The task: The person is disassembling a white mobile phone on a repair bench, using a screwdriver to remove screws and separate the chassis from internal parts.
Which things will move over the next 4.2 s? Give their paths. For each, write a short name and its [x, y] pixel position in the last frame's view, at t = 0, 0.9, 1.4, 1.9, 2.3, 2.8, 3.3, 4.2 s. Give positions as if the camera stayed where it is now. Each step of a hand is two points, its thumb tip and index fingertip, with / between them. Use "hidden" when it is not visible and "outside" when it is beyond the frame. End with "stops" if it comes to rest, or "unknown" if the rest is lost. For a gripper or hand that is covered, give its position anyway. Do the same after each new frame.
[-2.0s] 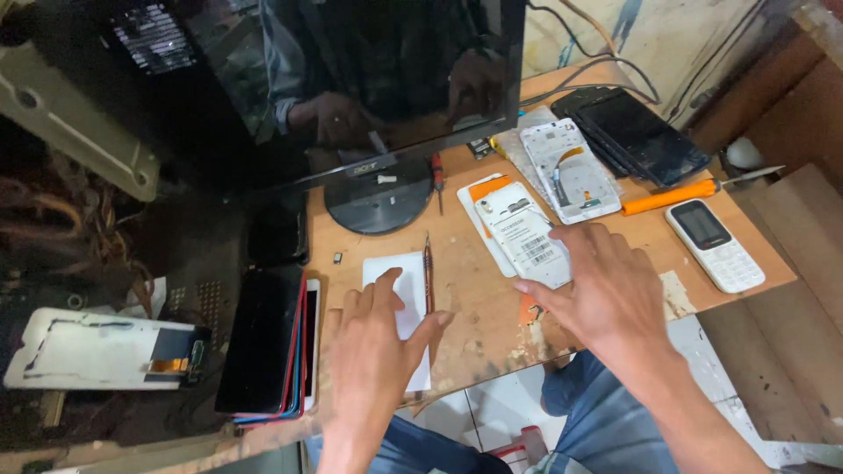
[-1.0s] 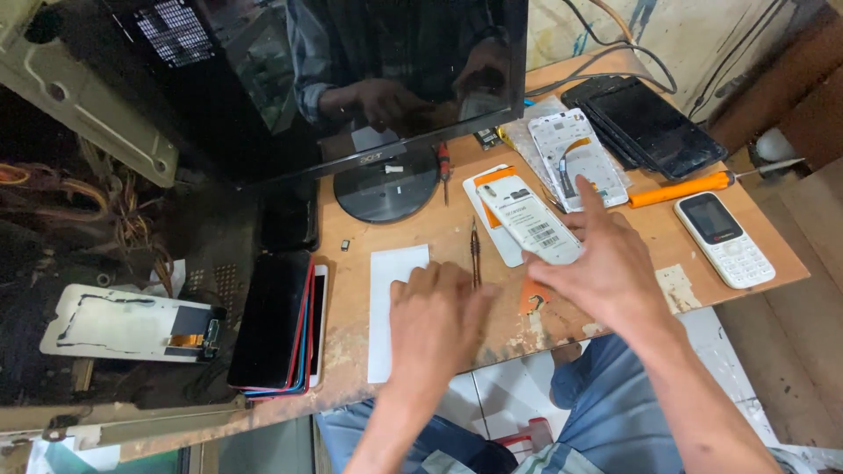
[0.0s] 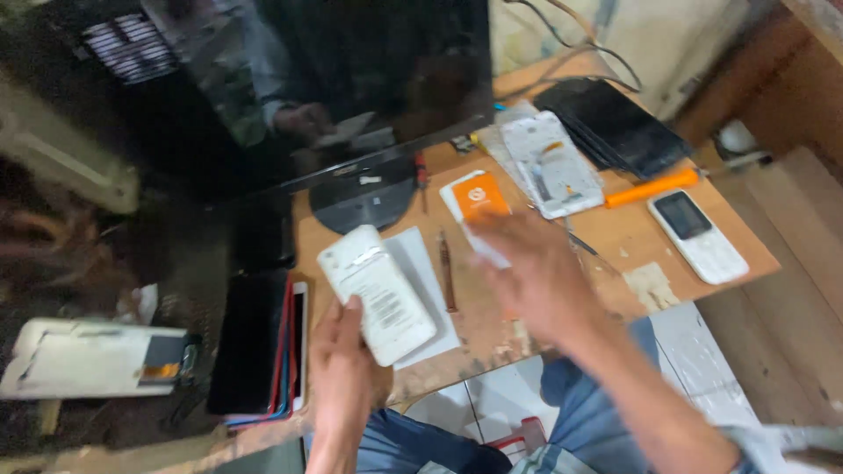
white smartphone with barcode label: [377, 295] [378, 303] [389, 303] [386, 304] [388, 295] [390, 290] [400, 297] [403, 299]
copper precision screwdriver: [447, 270] [447, 270] [457, 268] [499, 237] [448, 280] hidden hidden hidden
left hand: [356, 297]/[375, 283] [360, 312]/[378, 285] [365, 312]/[379, 285] [378, 317]/[387, 287] [363, 310]/[383, 277] [373, 295]/[364, 261] [379, 304]/[360, 264] [398, 315]/[369, 284]
right hand: [468, 264]/[462, 227] [472, 284]/[450, 287] [471, 291]/[458, 281] [509, 259]/[501, 257] [412, 291]/[428, 267] [416, 277]/[424, 284] [423, 287]/[438, 294] [420, 256]/[420, 237]

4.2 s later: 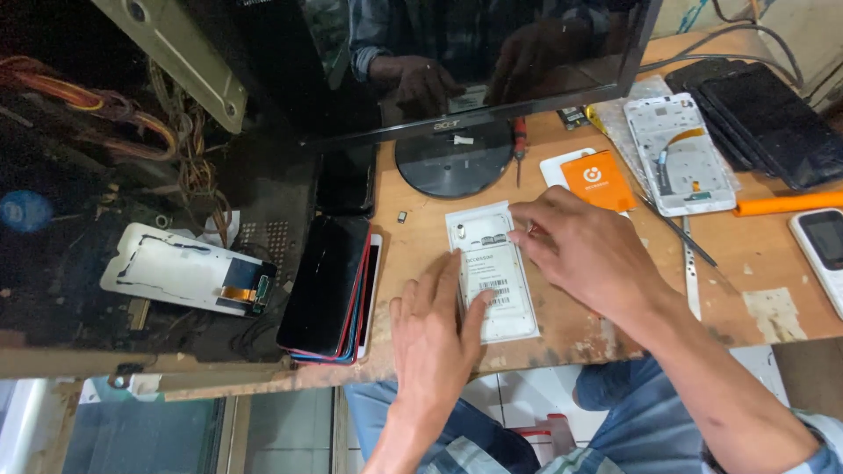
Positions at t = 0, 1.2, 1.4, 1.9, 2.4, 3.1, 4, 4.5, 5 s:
copper precision screwdriver: hidden [521, 144] [517, 150] [506, 168] [506, 170] [505, 175] [494, 182] stops
left hand: [482, 290]/[455, 251] [499, 272]/[489, 229] [494, 269]/[486, 227] [488, 192]/[496, 176] [470, 206]/[491, 191] [482, 209]/[495, 197] [502, 200]/[496, 202] [502, 201]/[481, 210] [505, 201]/[488, 209]
right hand: [516, 232]/[515, 212] [509, 147]/[503, 165] [507, 154]/[505, 148] [494, 169]/[504, 165] [494, 169]/[504, 165] [492, 178]/[508, 171] [493, 184]/[511, 191] [481, 189]/[499, 174] [495, 184]/[475, 148]

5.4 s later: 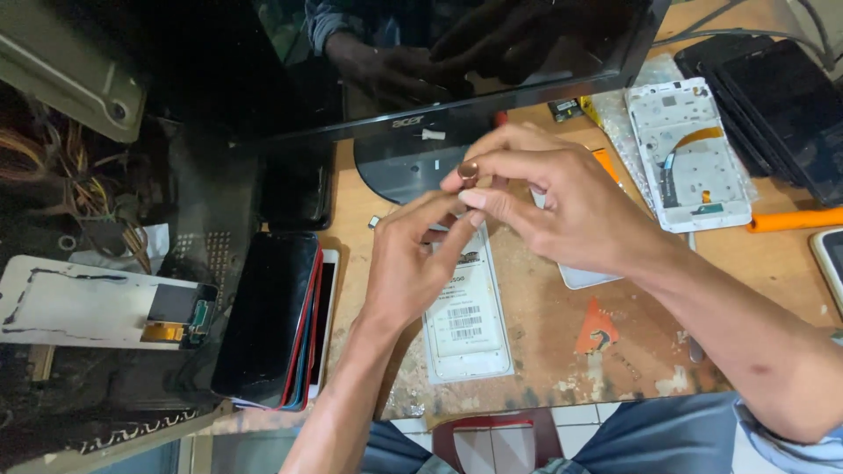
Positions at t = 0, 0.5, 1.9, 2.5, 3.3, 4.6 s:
copper precision screwdriver: [468, 195] [465, 194] [476, 185] [478, 189] [483, 160] [433, 209]
left hand: [480, 216]/[486, 202] [478, 214]/[476, 208] [485, 219]/[476, 183] [483, 217]/[471, 209] [431, 200]/[443, 178] [381, 254]/[372, 227]
right hand: [468, 192]/[444, 182] [460, 195]/[443, 179] [466, 194]/[456, 161] [464, 202]/[466, 172] [476, 161]/[475, 114] [429, 222]/[438, 211]

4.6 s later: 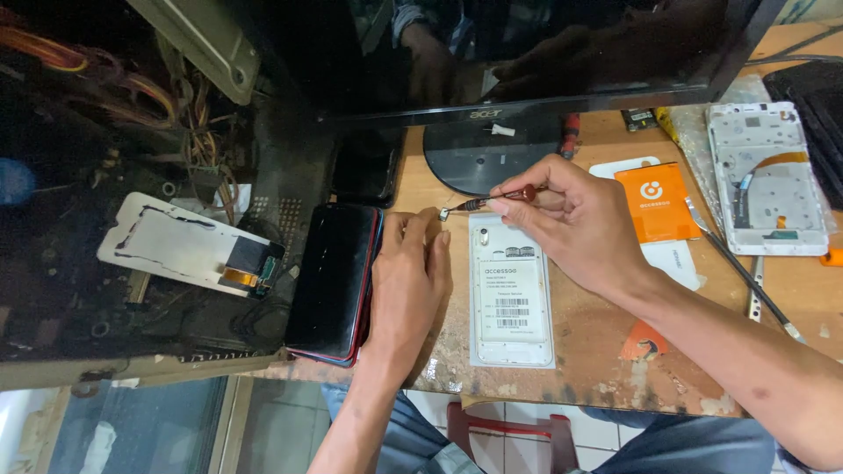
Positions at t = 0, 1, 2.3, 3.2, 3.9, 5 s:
copper precision screwdriver: [501, 199] [498, 198] [496, 205] [533, 204] [520, 195] [592, 165]
left hand: [441, 237]/[436, 210] [444, 236]/[441, 209] [440, 226]/[439, 220] [448, 218]/[444, 213] [442, 222]/[445, 213] [462, 213]/[458, 195]
right hand: [496, 210]/[505, 201] [493, 210]/[503, 200] [489, 217]/[499, 204] [510, 213]/[521, 201] [508, 205]/[515, 187] [569, 163]/[571, 156]

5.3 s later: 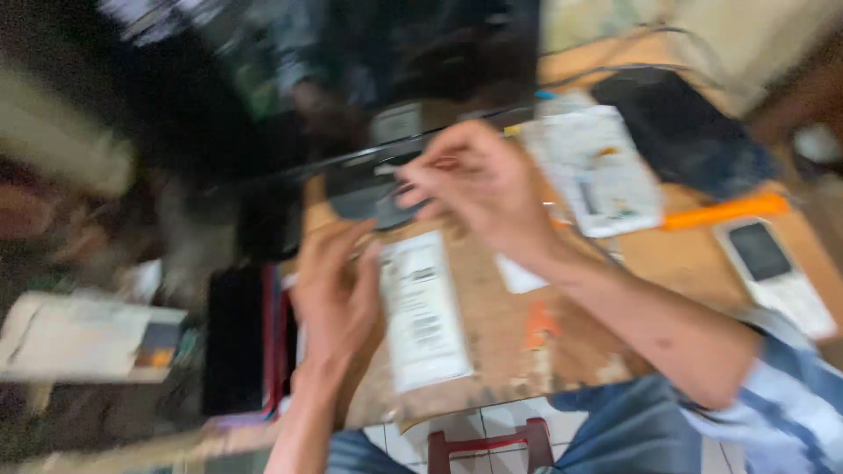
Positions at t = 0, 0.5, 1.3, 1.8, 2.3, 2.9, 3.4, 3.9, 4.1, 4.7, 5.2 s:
copper precision screwdriver: [432, 166] [437, 158] [426, 227] [431, 235] [434, 239] [443, 245] [437, 248] [437, 248] [436, 252] stops
left hand: [372, 249]/[371, 228] [377, 261]/[381, 234] [426, 266]/[429, 251] [436, 271]/[438, 258] [435, 273]/[438, 261] [446, 277]/[450, 254] [449, 277]/[449, 248] [456, 271]/[455, 228] [460, 263]/[445, 251] [453, 273]/[451, 256] [464, 267]/[441, 261]
right hand: [414, 178]/[429, 167] [443, 170]/[447, 153] [417, 234]/[417, 220] [421, 243]/[426, 228] [422, 252]/[445, 235] [437, 255]/[437, 255] [423, 255]/[422, 261] [427, 253]/[415, 245] [421, 257]/[412, 258] [428, 255]/[409, 226] [421, 267]/[415, 257]

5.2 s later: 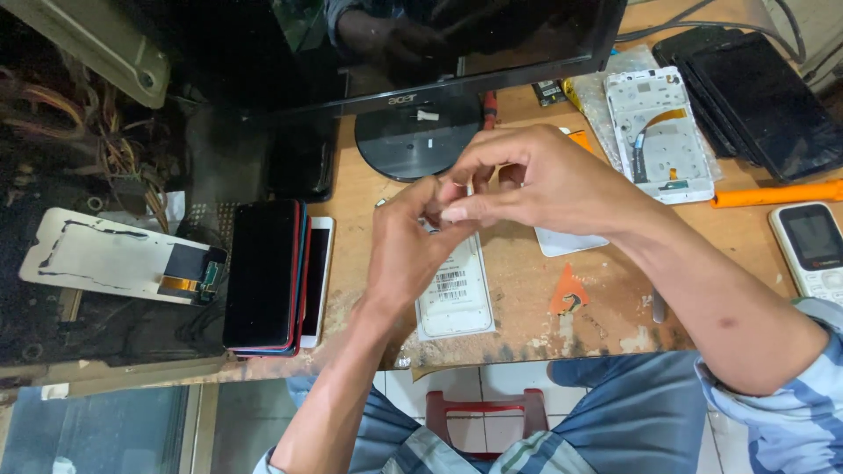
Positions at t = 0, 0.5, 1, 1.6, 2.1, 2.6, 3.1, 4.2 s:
copper precision screwdriver: [461, 198] [468, 189] [463, 184] [462, 194] [471, 178] [480, 132] [476, 133] [464, 197]
left hand: [490, 219]/[468, 210] [489, 223]/[470, 211] [479, 218]/[467, 213] [481, 223]/[452, 223] [456, 229]/[464, 212] [386, 195]/[392, 195] [375, 200]/[378, 191] [462, 249]/[463, 227]
right hand: [449, 210]/[442, 201] [451, 201]/[443, 187] [458, 190]/[446, 159] [445, 208]/[457, 190] [461, 182]/[455, 181] [476, 127]/[473, 120] [471, 128]/[468, 118] [454, 196]/[453, 193]

